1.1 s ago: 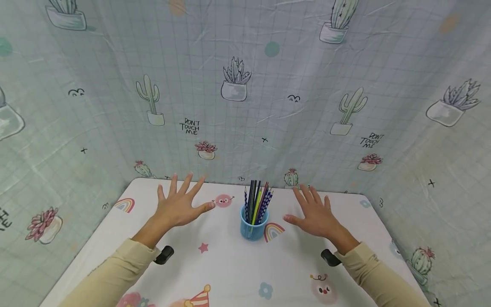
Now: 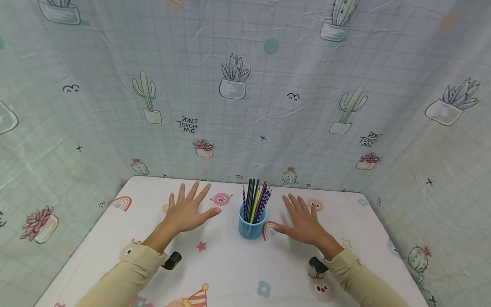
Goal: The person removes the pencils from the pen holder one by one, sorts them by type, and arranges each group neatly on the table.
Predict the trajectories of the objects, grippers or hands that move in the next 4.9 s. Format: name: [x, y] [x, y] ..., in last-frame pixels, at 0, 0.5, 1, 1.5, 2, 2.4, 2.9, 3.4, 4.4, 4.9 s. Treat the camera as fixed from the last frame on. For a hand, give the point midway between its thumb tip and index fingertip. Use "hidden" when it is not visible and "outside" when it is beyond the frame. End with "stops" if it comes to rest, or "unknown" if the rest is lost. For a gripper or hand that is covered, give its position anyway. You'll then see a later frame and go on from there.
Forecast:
blue pencil with white dots: [245, 205] [245, 205] [245, 205] [245, 205] [245, 205] [245, 205] [245, 206] [243, 201] [234, 187] [219, 189]
right hand: [278, 212] [270, 214] [264, 215] [258, 214] [256, 214] stops

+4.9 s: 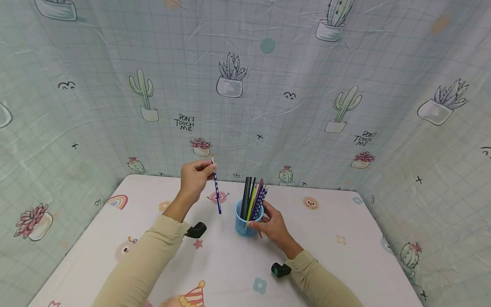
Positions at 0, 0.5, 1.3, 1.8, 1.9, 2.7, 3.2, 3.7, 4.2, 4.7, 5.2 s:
blue pencil with white dots: [216, 187] [202, 194] [183, 207] [174, 214] [173, 215] [164, 226] [162, 229] [161, 230] [160, 232] [158, 231] [156, 231]
left hand: [213, 165] [200, 172] [184, 184] [178, 192] [177, 194] [171, 207] [169, 211] [169, 214] stops

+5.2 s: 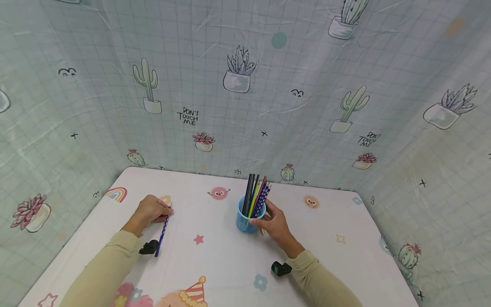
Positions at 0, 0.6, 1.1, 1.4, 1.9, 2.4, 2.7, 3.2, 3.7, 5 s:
left hand: [168, 213] [170, 208] [184, 201] [193, 198] [207, 199] [220, 201] [230, 201] [238, 202] [245, 205] [248, 206]

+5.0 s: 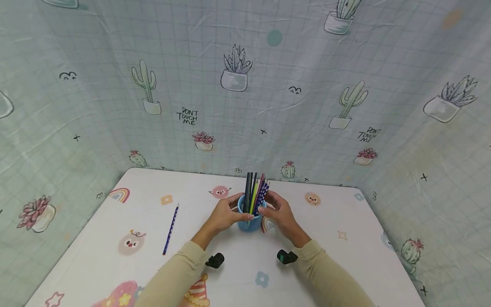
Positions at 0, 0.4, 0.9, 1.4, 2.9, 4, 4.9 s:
black pencil: [252, 194] [252, 194] [252, 194] [253, 195] [274, 169] [304, 183] [307, 203]
right hand: [259, 199] [261, 186] [256, 173] [252, 175] [281, 139] [305, 153] [307, 174]

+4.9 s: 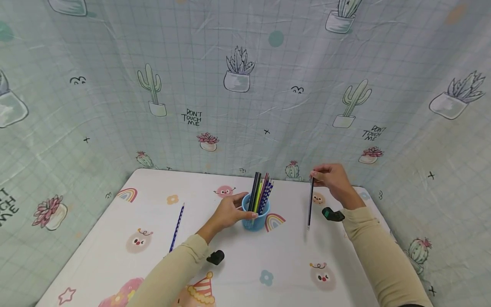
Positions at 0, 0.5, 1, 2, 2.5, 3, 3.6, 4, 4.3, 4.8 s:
black pencil: [311, 202] [312, 210] [310, 216] [304, 226] [300, 228] [297, 229] [294, 233] [291, 234] stops
right hand: [310, 173] [309, 182] [307, 188] [298, 197] [294, 200] [291, 203] [290, 208] [290, 209] [291, 207] [286, 204]

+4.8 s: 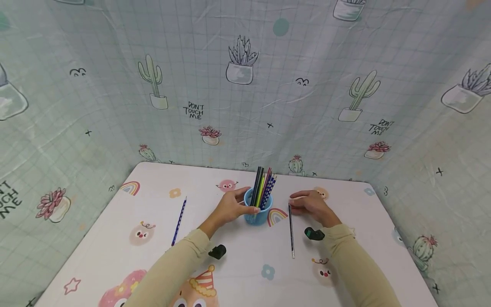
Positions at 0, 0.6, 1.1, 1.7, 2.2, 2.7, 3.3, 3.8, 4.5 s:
left hand: [253, 198] [253, 198] [253, 198] [254, 199] [254, 199] [253, 198] [250, 189] [264, 185] [273, 191]
right hand: [289, 200] [278, 199] [271, 199] [262, 203] [256, 203] stops

